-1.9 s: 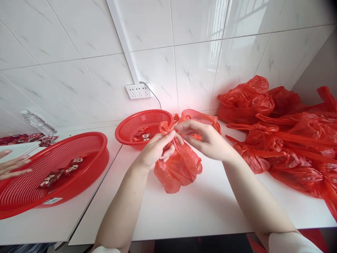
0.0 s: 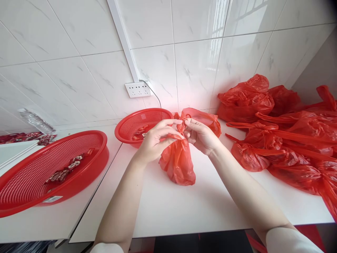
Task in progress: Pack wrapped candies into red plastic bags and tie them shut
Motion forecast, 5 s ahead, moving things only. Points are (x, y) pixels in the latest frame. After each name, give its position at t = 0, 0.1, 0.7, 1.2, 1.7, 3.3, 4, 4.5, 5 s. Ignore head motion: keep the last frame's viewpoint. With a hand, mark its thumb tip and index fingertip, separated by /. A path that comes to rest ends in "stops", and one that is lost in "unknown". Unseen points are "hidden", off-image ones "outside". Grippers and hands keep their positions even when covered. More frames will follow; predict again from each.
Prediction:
red plastic bag: (178, 160) (181, 155) (196, 140) (189, 156) (237, 127) (256, 122) stops
red plastic bag: (203, 121) (203, 121) (203, 121) (203, 121) (203, 121) hidden (160, 141) (163, 144) (177, 149)
left hand: (178, 136)/(181, 140) (173, 130)/(173, 141) (159, 126)/(156, 136) (164, 135)/(167, 139) (162, 128)/(164, 129) (172, 134)/(173, 138) (155, 124)/(156, 123) (160, 124)/(165, 128) (141, 125)/(141, 121)
right hand: (185, 121)/(188, 126) (188, 118)/(193, 124) (226, 106)/(230, 105) (180, 144)/(181, 135) (245, 113)/(245, 116) unknown

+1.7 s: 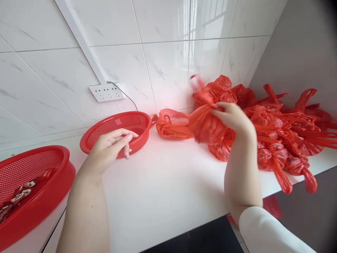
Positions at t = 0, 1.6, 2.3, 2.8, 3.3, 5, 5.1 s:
red plastic bag: (209, 125) (222, 119) stops
red plastic bag: (175, 124) hidden (132, 151) (131, 155) (154, 156) (155, 163) (154, 165)
left hand: (132, 136)/(136, 136) (146, 141)/(149, 145) (125, 133)/(127, 131) (131, 132)/(138, 135) (104, 136)/(104, 132) (144, 176)/(146, 162) (143, 168)/(145, 159)

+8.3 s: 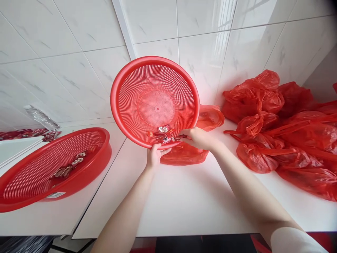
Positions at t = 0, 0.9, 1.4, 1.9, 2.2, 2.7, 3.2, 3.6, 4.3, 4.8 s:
red plastic colander basket: (155, 103) (162, 100) (141, 103) (168, 99) (170, 97) (152, 95) (170, 97) (169, 93) (172, 98) (164, 102)
bunch of wrapped candies: (164, 135) (165, 133) (154, 132) (169, 132) (169, 131) (155, 128) (167, 131) (168, 132) (172, 134) (177, 149)
left hand: (161, 143)/(161, 138) (166, 144)/(165, 137) (155, 141)/(154, 136) (167, 145)/(167, 139) (166, 145)/(166, 138) (157, 143)/(155, 137) (166, 146)/(166, 140) (164, 145)/(163, 138) (167, 147)/(167, 141) (162, 144)/(164, 140)
right hand: (182, 140)/(178, 140) (176, 146)/(168, 142) (181, 145)/(176, 144) (176, 140)/(173, 128) (175, 144)/(170, 133) (182, 148)/(179, 148) (177, 138)/(172, 133) (180, 141)/(173, 137) (175, 139)/(172, 130) (178, 148)/(167, 146)

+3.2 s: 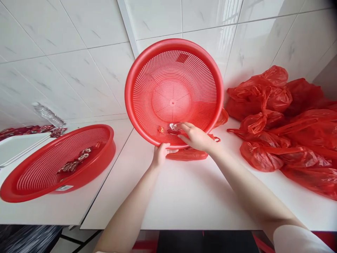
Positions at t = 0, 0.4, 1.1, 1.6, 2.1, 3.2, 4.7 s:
red plastic colander basket: (174, 94) (173, 89) (176, 95) (167, 99) (148, 98) (178, 77) (64, 173)
red plastic colander basket: (60, 162) (60, 162) (60, 162) (60, 162) (60, 162) (59, 163) (151, 124)
bunch of wrapped candies: (170, 129) (171, 130) (175, 131) (181, 146) (187, 145) stops
left hand: (170, 143)/(170, 137) (167, 142)/(166, 135) (171, 144)/(171, 138) (166, 141)/(167, 137) (157, 139)/(156, 138) (124, 144)/(107, 143) (154, 143)/(151, 138)
right hand: (180, 136)/(176, 130) (183, 138)/(176, 134) (179, 136)/(175, 127) (181, 145)/(170, 143) (190, 136)/(176, 137) (200, 114)/(207, 105) (98, 173)/(98, 161)

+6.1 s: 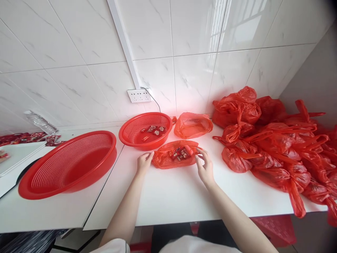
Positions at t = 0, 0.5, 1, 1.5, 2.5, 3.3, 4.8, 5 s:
red plastic bag: (175, 155) (174, 154) (175, 155) (176, 154) (173, 156) (175, 165) (180, 155) (180, 155)
left hand: (154, 153)/(153, 159) (147, 150)/(148, 149) (158, 162)/(149, 167) (158, 157)/(154, 162) (155, 161)/(150, 162) (186, 145)/(184, 141) (179, 150)/(181, 140) (175, 138)/(174, 144)
right hand: (197, 155)/(196, 149) (200, 155)/(200, 147) (198, 157)/(197, 150) (197, 157)/(196, 151) (193, 164)/(192, 152) (181, 135)/(172, 128) (178, 132)/(177, 137) (183, 128)/(183, 129)

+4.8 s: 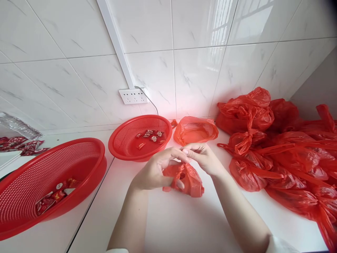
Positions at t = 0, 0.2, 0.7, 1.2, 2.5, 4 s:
red plastic bag: (184, 179) (184, 179) (187, 173) (191, 175) (253, 143) (253, 143)
red plastic bag: (196, 131) (196, 131) (196, 131) (196, 131) (196, 130) (174, 190)
left hand: (186, 182)/(187, 166) (179, 162)/(177, 171) (160, 149)/(154, 162) (166, 154)/(169, 160) (175, 160)/(174, 155) (150, 202)/(169, 183)
right hand: (183, 151)/(181, 157) (189, 145)/(189, 144) (225, 124)/(211, 132) (201, 143)/(204, 141) (204, 136)/(203, 132) (202, 197)/(181, 177)

